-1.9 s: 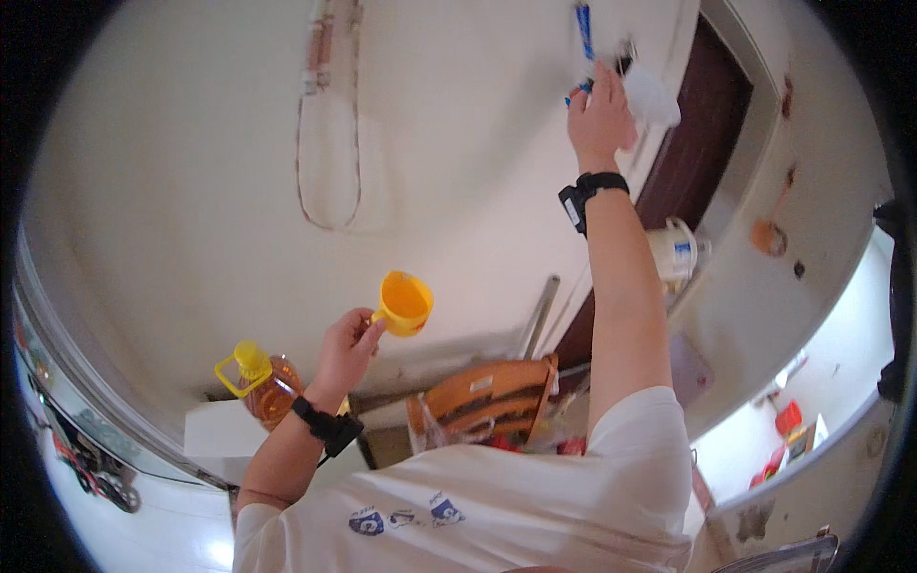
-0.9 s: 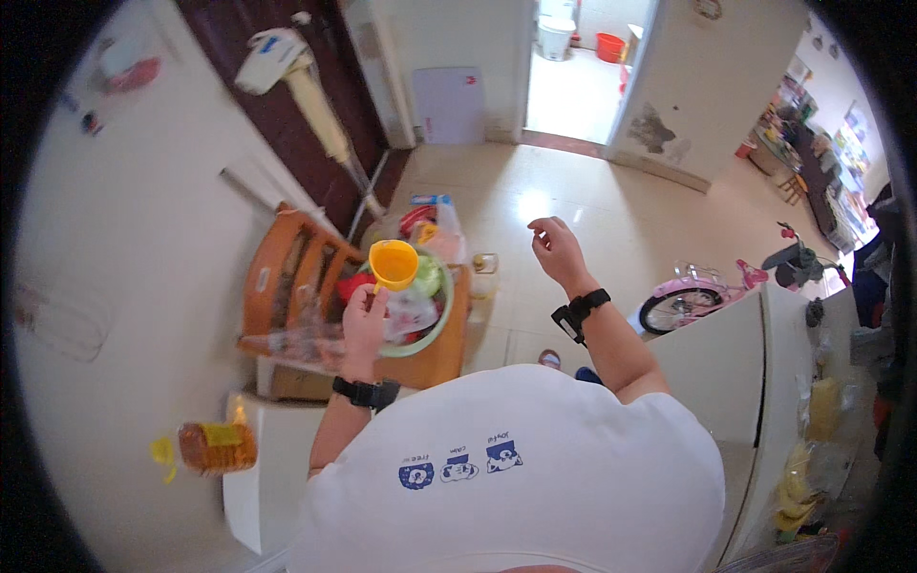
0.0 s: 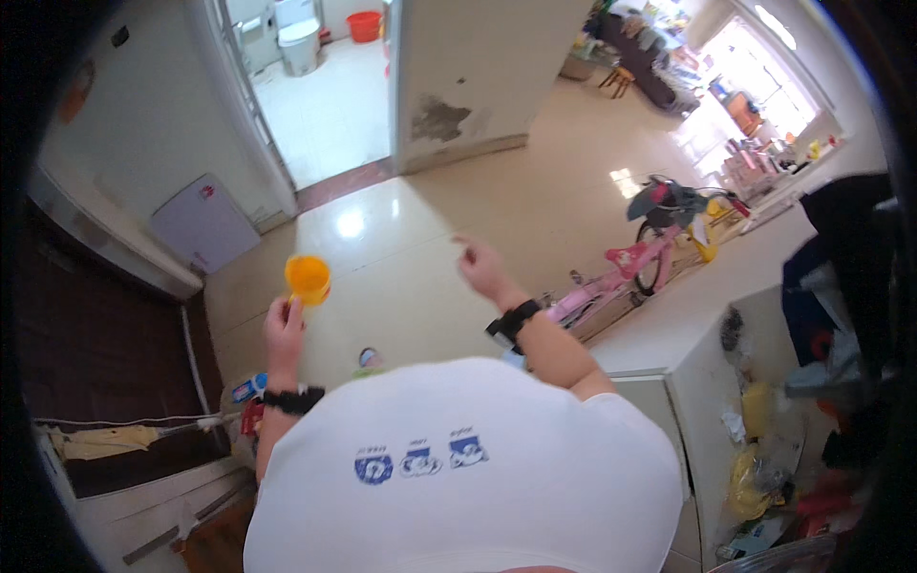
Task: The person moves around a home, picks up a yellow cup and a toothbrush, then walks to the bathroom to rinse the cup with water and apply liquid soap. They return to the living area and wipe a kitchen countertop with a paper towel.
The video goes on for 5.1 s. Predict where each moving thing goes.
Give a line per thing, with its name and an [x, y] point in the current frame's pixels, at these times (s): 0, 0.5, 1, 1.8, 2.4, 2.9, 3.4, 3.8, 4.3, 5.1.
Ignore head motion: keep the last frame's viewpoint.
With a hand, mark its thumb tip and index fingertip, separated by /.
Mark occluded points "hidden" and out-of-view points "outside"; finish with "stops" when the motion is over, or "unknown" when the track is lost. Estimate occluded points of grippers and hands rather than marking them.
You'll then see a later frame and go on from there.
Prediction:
yellow plastic cup: [307, 279] [283, 143] [292, 77] [326, 31] [346, 11] [377, 0] outside [414, 0] outside outside
pink and white soap pump bottle: hidden hidden hidden [468, 53] [468, 53] [468, 53] [468, 53] [472, 51] [477, 47] outside
left hand: [295, 298]/[298, 302] [271, 153]/[272, 160] [286, 88]/[286, 91] [322, 33]/[321, 39] [339, 12]/[337, 16] outside/[368, 3] outside outside/[404, 0] outside outside
right hand: [465, 260]/[458, 241] [445, 159]/[442, 149] [380, 84]/[376, 82] [349, 42]/[347, 42] [369, 22]/[370, 23] [449, 27]/[452, 28] [483, 45]/[490, 46] [485, 42]/[491, 51] [489, 45]/[493, 48] outside

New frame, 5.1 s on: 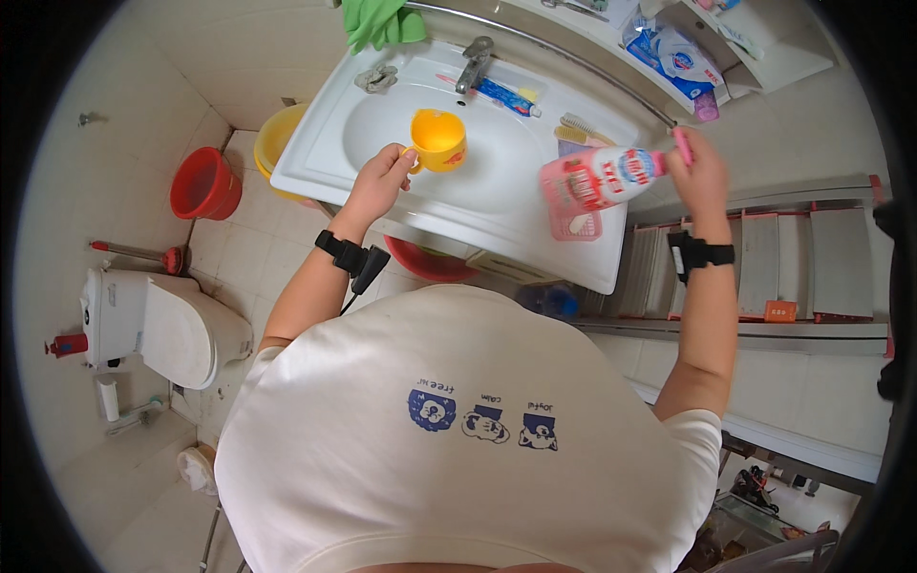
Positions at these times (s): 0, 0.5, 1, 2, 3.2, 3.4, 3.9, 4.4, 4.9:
yellow plastic cup: [438, 140] [443, 136] [450, 144] [393, 151] [292, 215] [288, 229] [276, 207] [275, 195] [237, 224]
pink and white soap pump bottle: [603, 178] [522, 182] [469, 191] [458, 196] [375, 205] [361, 228] [376, 248] [356, 242] [330, 241]
left hand: [414, 153]/[414, 168] [419, 160]/[411, 160] [430, 169]/[422, 169] [370, 180]/[364, 178] [287, 237]/[292, 239] [281, 257]/[278, 260] [276, 241]/[268, 240] [269, 225]/[261, 223] [239, 251]/[239, 255]
right hand: [671, 151]/[679, 132] [546, 142]/[536, 125] [481, 143]/[465, 121] [462, 148]/[471, 137] [378, 172]/[375, 155] [338, 216]/[310, 216] [319, 204]/[304, 198] [314, 198]/[294, 194] [316, 189]/[289, 172]

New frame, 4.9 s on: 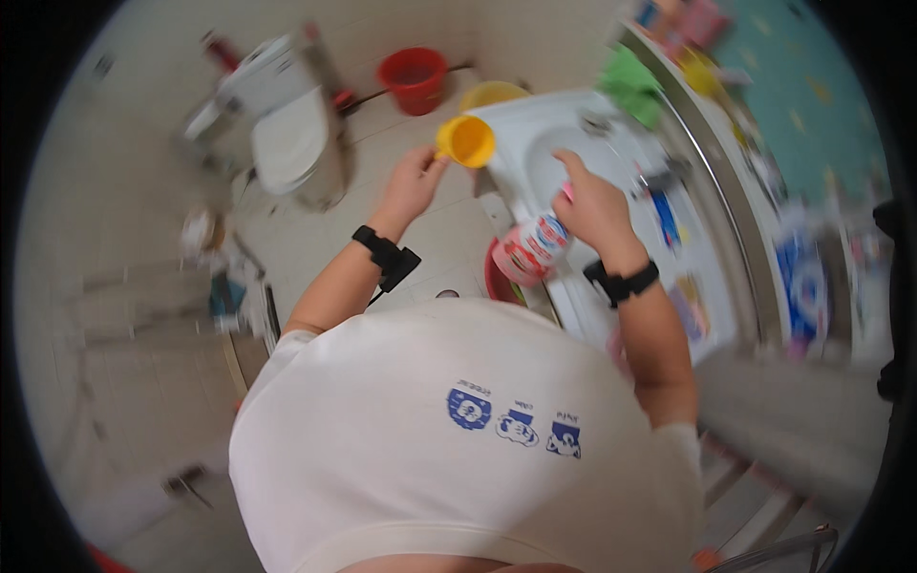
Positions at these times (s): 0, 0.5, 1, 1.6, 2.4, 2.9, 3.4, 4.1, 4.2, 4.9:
yellow plastic cup: [466, 142] [296, 256] [192, 300] [144, 280] [138, 266] [166, 218] [239, 164] [437, 231] [492, 253] [790, 378]
pink and white soap pump bottle: [533, 246] [458, 261] [309, 245] [248, 195] [230, 206] [228, 207] [277, 204] [426, 377] [469, 410] [735, 452]
left hand: [445, 163]/[438, 165] [290, 277]/[292, 284] [193, 316]/[199, 320] [146, 289]/[149, 296] [143, 276]/[145, 278] [161, 234]/[165, 235] [227, 178]/[230, 179] [412, 217]/[418, 209] [480, 234]/[483, 226] [788, 370]/[788, 359]
right hand: [566, 197]/[559, 159] [455, 222]/[442, 196] [313, 209]/[303, 190] [248, 184]/[242, 173] [233, 188]/[237, 175] [232, 193]/[240, 179] [288, 198]/[300, 187] [479, 406]/[498, 402] [554, 454]/[575, 449] [786, 461]/[795, 454]

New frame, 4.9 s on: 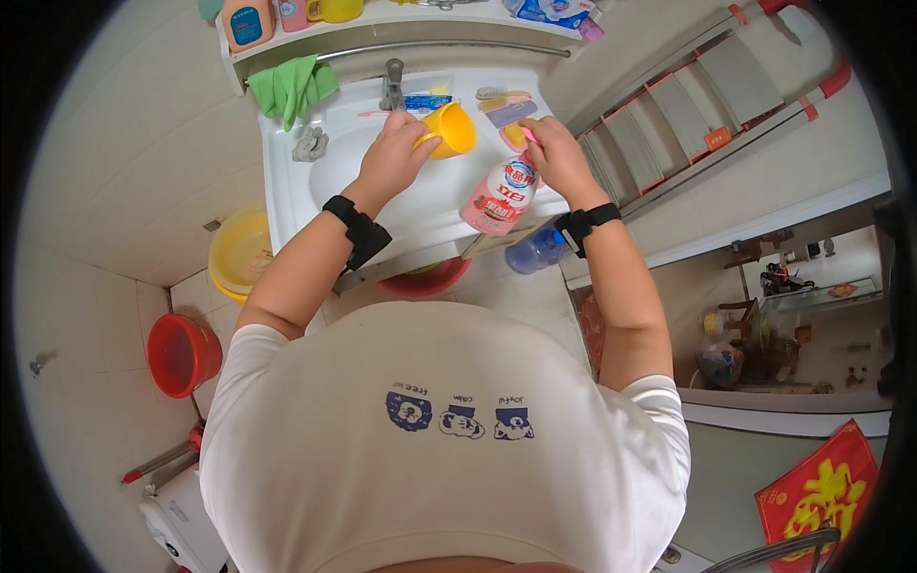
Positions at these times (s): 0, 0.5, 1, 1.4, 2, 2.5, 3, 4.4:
yellow plastic cup: [449, 130] [452, 125] [441, 134] [427, 135] [409, 149] [394, 158] [376, 163] [353, 182]
pink and white soap pump bottle: [503, 195] [485, 195] [471, 201] [465, 205] [449, 211] [433, 215] [422, 223] [393, 245]
left hand: [439, 136]/[431, 129] [443, 122]/[428, 125] [429, 132]/[417, 134] [416, 137]/[405, 139] [396, 154]/[389, 154] [381, 163]/[374, 165] [362, 172]/[355, 175] [340, 188]/[334, 193]
right hand: [531, 135]/[527, 122] [488, 145]/[484, 107] [471, 156]/[468, 110] [461, 157]/[458, 112] [447, 168]/[439, 121] [433, 169]/[420, 127] [423, 176]/[409, 136] [401, 199]/[388, 165]

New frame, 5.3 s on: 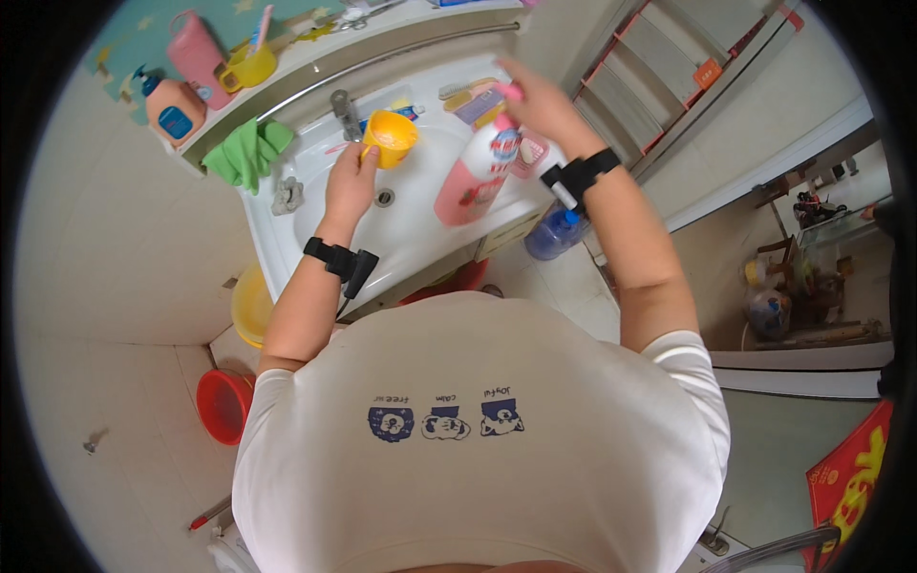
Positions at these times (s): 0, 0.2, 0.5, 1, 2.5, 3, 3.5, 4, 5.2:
yellow plastic cup: [390, 138] [411, 122] [462, 110] [426, 138] [365, 153] [353, 162] [342, 177] [348, 176] [362, 194]
pink and white soap pump bottle: [479, 173] [538, 120] [606, 98] [573, 115] [510, 65] [433, 3] outside stops
left hand: [375, 149]/[371, 154] [398, 132]/[396, 141] [446, 122]/[443, 133] [413, 155]/[413, 166] [361, 177]/[360, 185] [349, 187]/[351, 196] [342, 200]/[346, 209] [347, 198]/[350, 207] [352, 210]/[355, 215]
right hand: [506, 96]/[501, 64] [590, 51]/[598, 26] [631, 56]/[641, 37] [601, 59]/[611, 45] [512, 19]/outside outside outside [411, 3]/[396, 3] [355, 137]/[331, 134]

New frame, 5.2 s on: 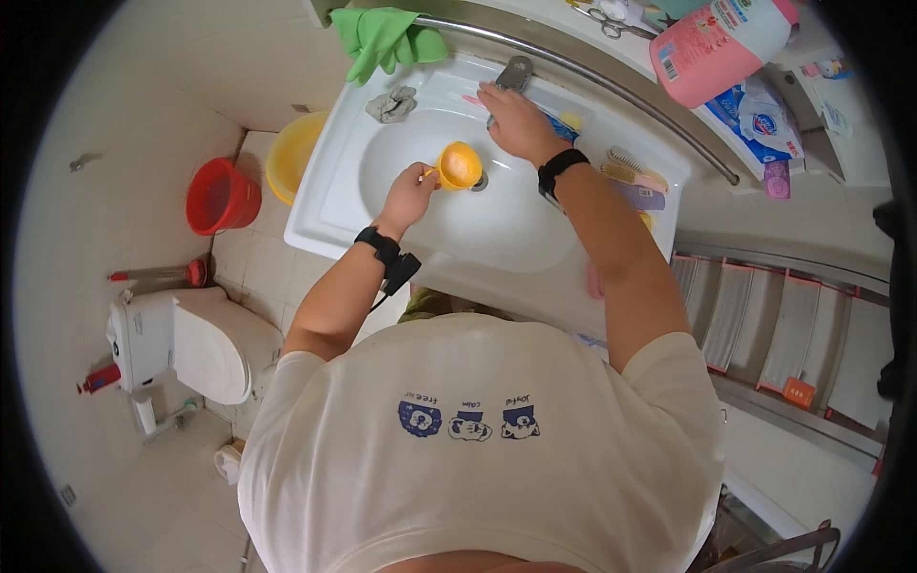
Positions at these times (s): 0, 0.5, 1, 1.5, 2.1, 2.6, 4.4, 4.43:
yellow plastic cup: [458, 166] [483, 162] [476, 168] [472, 172] [472, 172] [475, 174] [443, 157] [440, 158]
left hand: [436, 173]/[435, 177] [460, 163]/[458, 168] [455, 169]/[454, 175] [449, 174]/[448, 180] [450, 174]/[450, 179] [455, 178]/[455, 181] [413, 164]/[421, 167] [412, 164]/[420, 167]
right hand: [500, 116]/[482, 92] [507, 154]/[509, 149] [485, 145]/[491, 152] [478, 146]/[480, 153] [480, 147]/[480, 152] [486, 151]/[483, 155] [506, 202]/[510, 184] [505, 212]/[511, 198]

